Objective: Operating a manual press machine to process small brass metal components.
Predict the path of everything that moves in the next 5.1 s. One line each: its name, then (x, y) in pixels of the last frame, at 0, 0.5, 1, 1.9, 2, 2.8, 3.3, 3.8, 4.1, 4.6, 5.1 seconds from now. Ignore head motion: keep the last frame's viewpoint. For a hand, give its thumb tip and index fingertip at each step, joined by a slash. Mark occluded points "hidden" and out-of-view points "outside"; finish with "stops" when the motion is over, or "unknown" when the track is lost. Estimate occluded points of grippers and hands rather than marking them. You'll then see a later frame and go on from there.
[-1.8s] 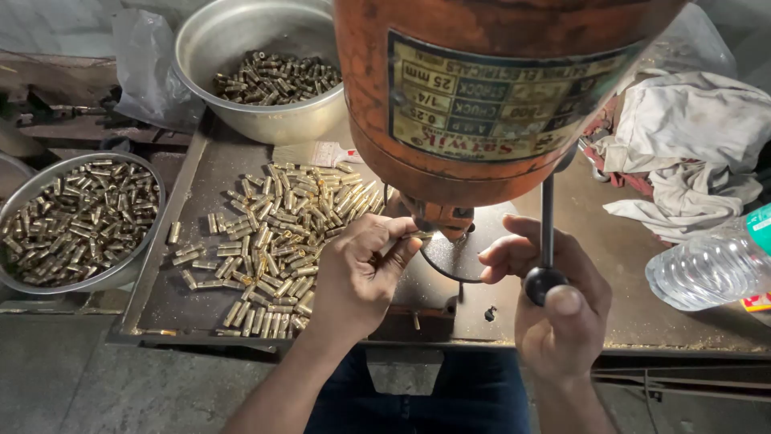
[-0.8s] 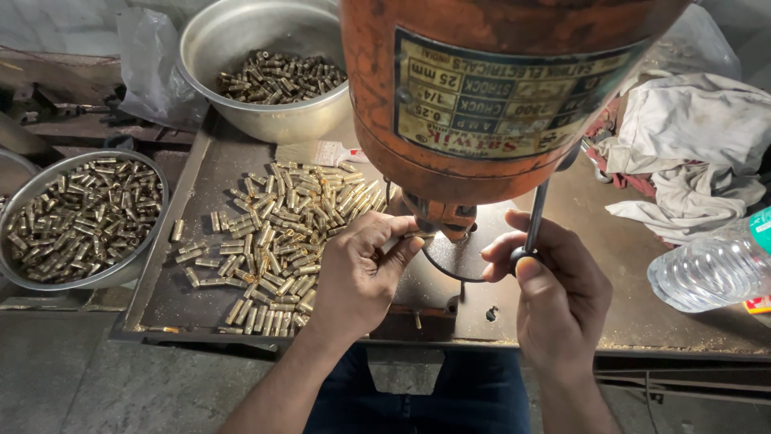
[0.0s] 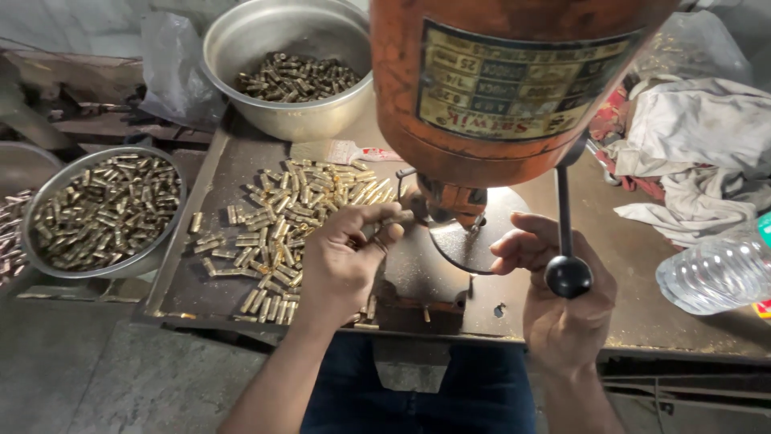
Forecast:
press lever with black ball knob: (567, 268) (570, 266) (572, 272) (564, 273) (562, 272) (533, 258) (530, 255) (564, 268) (564, 267) (562, 270) (560, 272)
small brass cylinder: hidden hidden hidden (405, 228) (413, 229) (424, 231) (422, 231) hidden hidden hidden hidden
handful of brass cylinders: hidden hidden hidden (361, 246) (370, 248) (379, 251) (377, 251) (335, 237) hidden hidden hidden
left hand: (400, 230)/(398, 211) (297, 203)/(307, 211) (357, 245)/(356, 239) (402, 239)/(401, 221) (410, 239)/(408, 222) (422, 238)/(416, 224) (420, 240)/(415, 224) (333, 199)/(342, 203) (372, 238)/(376, 222) (370, 231)/(369, 230) (393, 234)/(395, 225)
right hand: (611, 315)/(525, 223) (612, 304)/(532, 237) (613, 313)/(532, 238) (611, 325)/(526, 225) (614, 326)/(521, 229) (539, 266)/(520, 225) (529, 261)/(515, 227) (605, 306)/(529, 226) (603, 307)/(527, 230) stops

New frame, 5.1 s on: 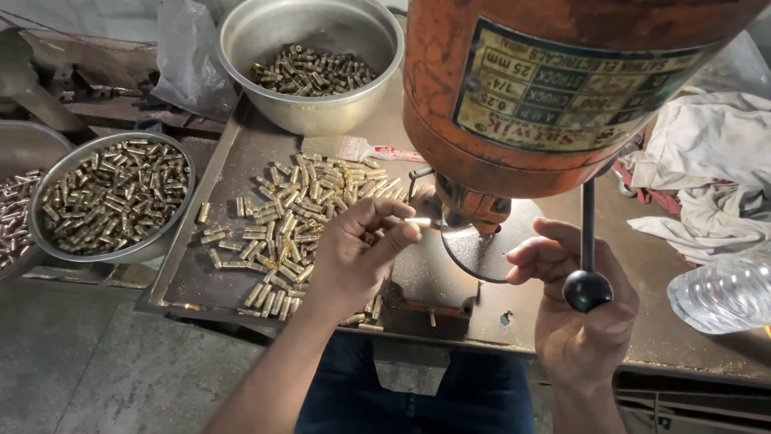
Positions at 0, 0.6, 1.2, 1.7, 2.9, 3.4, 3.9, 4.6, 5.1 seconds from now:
press lever with black ball knob: (587, 281) (565, 275) (559, 266) (557, 264) (586, 276) (588, 279) (587, 281) (587, 278) (561, 268)
small brass cylinder: (418, 222) (442, 230) (445, 232) (445, 232) hidden hidden hidden hidden hidden
small brass cylinder: hidden hidden hidden hidden hidden hidden (397, 219) (442, 228) (445, 231)
left hand: (412, 233)/(414, 224) (439, 238)/(436, 222) (441, 239)/(436, 221) (441, 240)/(437, 223) (377, 206)/(381, 204) (374, 220)/(381, 223) (402, 228)/(395, 212) (437, 237)/(436, 222) (441, 239)/(437, 223)
right hand: (631, 324)/(549, 231) (577, 285)/(548, 230) (566, 276)/(548, 232) (563, 275)/(547, 233) (632, 320)/(552, 229) (628, 325)/(552, 232) (628, 327)/(548, 226) (629, 320)/(544, 229) (570, 281)/(550, 229)

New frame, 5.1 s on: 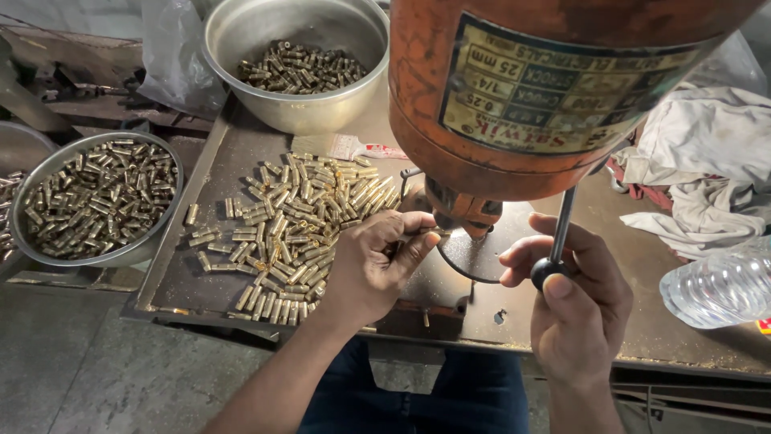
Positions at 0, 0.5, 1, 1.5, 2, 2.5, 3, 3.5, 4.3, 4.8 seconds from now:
press lever with black ball knob: (552, 266) (551, 263) (576, 282) (576, 276) (575, 278) (576, 276) (574, 274) (552, 266) (548, 261) (585, 277)
small brass cylinder: hidden hidden hidden hidden hidden (402, 219) (435, 228) (438, 231) (439, 234) hidden
left hand: (432, 239)/(429, 223) (431, 240)/(429, 222) (432, 240)/(429, 224) (370, 192)/(374, 199) (370, 230)/(379, 214) (399, 225)/(400, 214) (435, 237)/(430, 220) (435, 241)/(435, 224) (436, 243)/(434, 227) (395, 199)/(401, 205)
right hand: (561, 279)/(541, 227) (557, 276)/(542, 228) (586, 294)/(542, 228) (615, 314)/(543, 218) (615, 319)/(543, 218) (616, 320)/(544, 217) (598, 297)/(543, 222) (561, 276)/(544, 223) (553, 271)/(548, 218) (628, 310)/(553, 219)

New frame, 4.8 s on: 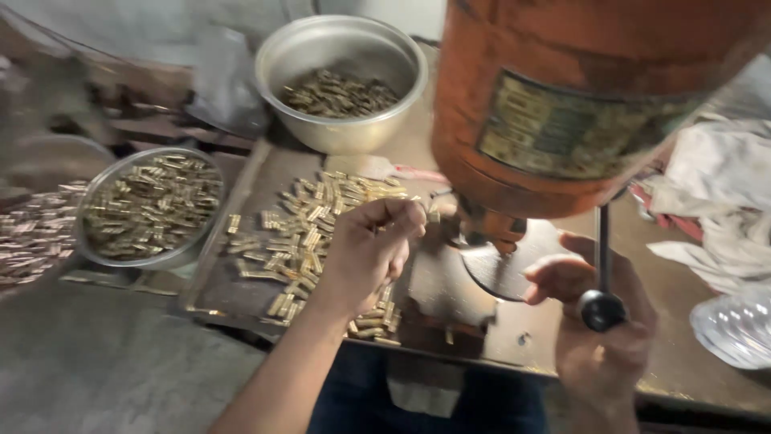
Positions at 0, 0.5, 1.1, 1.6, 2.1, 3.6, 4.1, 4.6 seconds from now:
press lever with black ball knob: (601, 300) (606, 283) (609, 289) (603, 293) (597, 296) (592, 282) (590, 279) (611, 293)
small brass cylinder: hidden hidden hidden (417, 203) (462, 244) hidden hidden hidden
left hand: (415, 216)/(421, 222) (310, 42)/(317, 43) (400, 199)/(393, 194) (421, 216)/(417, 214) (457, 253)/(453, 236) (407, 212)/(408, 213) (353, 242)/(346, 229) (358, 241)/(355, 228)
right hand: (644, 334)/(570, 241) (655, 316)/(572, 233) (657, 326)/(572, 238) (654, 333)/(563, 240) (643, 334)/(563, 241) (648, 324)/(563, 226) (644, 319)/(560, 228) (643, 319)/(580, 234)

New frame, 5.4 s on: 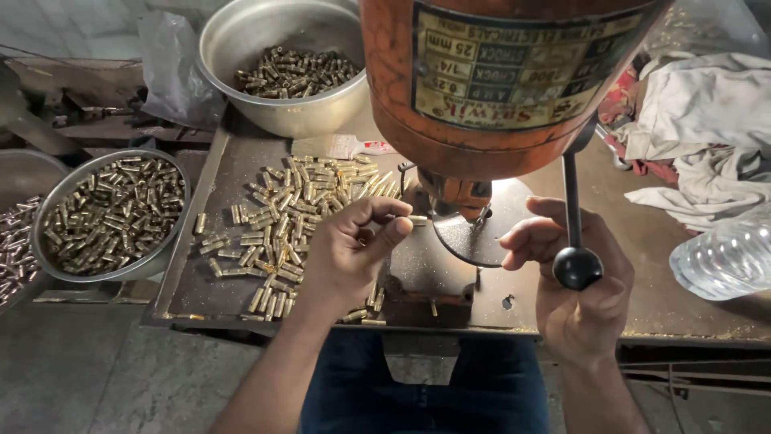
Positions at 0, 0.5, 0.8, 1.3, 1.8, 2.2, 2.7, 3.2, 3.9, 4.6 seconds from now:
press lever with black ball knob: (577, 258) (563, 260) (548, 251) (547, 249) (552, 257) (580, 258) (578, 255) (578, 260) (557, 257) (547, 249)
small brass cylinder: (414, 221) (436, 221) (437, 223) (437, 223) (434, 222) hidden hidden hidden hidden hidden
small brass cylinder: hidden hidden hidden hidden hidden hidden hidden (393, 215) (436, 221) (435, 224)
left hand: (411, 227)/(411, 217) (433, 226)/(426, 213) (434, 228)/(427, 216) (433, 228)/(428, 214) (432, 229)/(425, 214) (374, 201)/(372, 193) (364, 228)/(365, 227) (393, 224)/(393, 209) (435, 227)/(427, 214) (434, 230)/(424, 216)
right hand: (621, 301)/(538, 206) (593, 282)/(539, 215) (559, 265)/(545, 213) (560, 265)/(544, 214) (554, 264)/(539, 217) (615, 293)/(540, 211) (611, 294)/(547, 207) (617, 299)/(540, 204) (570, 266)/(538, 210) (552, 259)/(539, 212)

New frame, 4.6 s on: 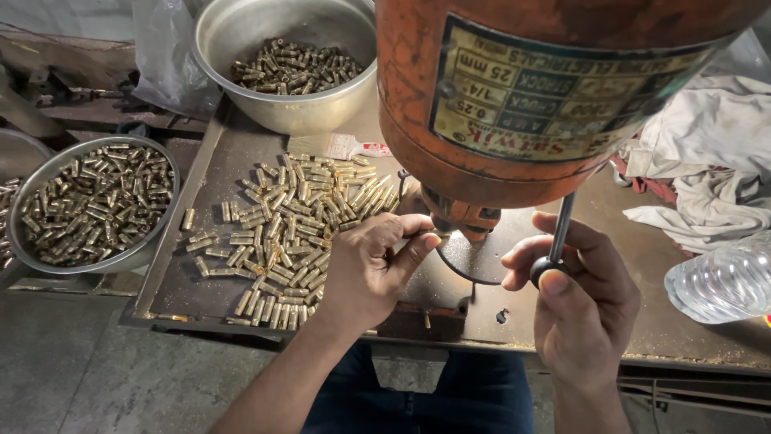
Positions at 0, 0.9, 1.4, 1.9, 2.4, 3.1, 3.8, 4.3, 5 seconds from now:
press lever with black ball knob: (552, 265) (589, 277) (586, 281) (590, 280) (589, 283) (576, 286) (559, 259) (597, 270) hidden
small brass cylinder: hidden hidden hidden (387, 238) (415, 228) (438, 235) (442, 234) hidden hidden
left hand: (435, 239)/(426, 224) (336, 203)/(341, 205) (358, 257)/(353, 257) (392, 244)/(382, 237) (411, 239)/(408, 225) (435, 240)/(428, 225) (439, 244)/(434, 225) (344, 208)/(350, 213) (325, 254)/(313, 238)
right hand: (558, 276)/(544, 226) (625, 321)/(553, 218) (627, 326)/(553, 220) (638, 330)/(547, 215) (646, 340)/(545, 213) (607, 311)/(542, 229) (561, 275)/(555, 237) (610, 267)/(563, 236) (612, 263)/(561, 233)

